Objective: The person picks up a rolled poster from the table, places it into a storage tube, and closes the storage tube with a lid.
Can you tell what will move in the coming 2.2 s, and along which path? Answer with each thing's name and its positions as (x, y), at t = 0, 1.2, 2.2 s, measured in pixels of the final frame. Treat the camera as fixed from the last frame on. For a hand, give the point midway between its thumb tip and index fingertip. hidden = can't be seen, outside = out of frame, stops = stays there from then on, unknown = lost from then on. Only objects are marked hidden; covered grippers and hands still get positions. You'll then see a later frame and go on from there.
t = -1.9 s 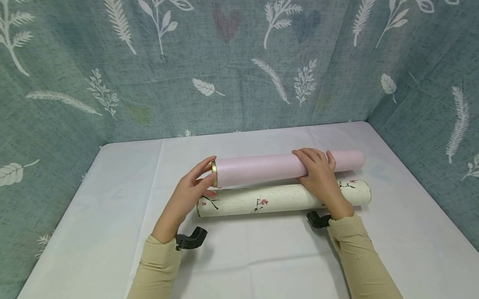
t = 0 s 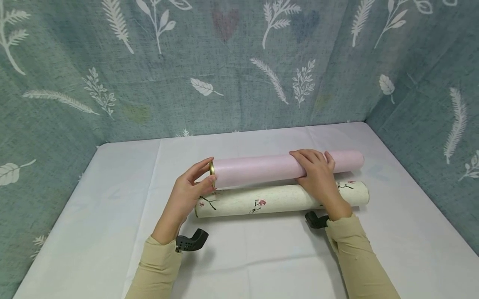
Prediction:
pink storage tube: (287, 166) (279, 165) (267, 167)
round gold lid: (212, 173) (204, 170) (192, 173)
left hand: (206, 167) (198, 167) (188, 180)

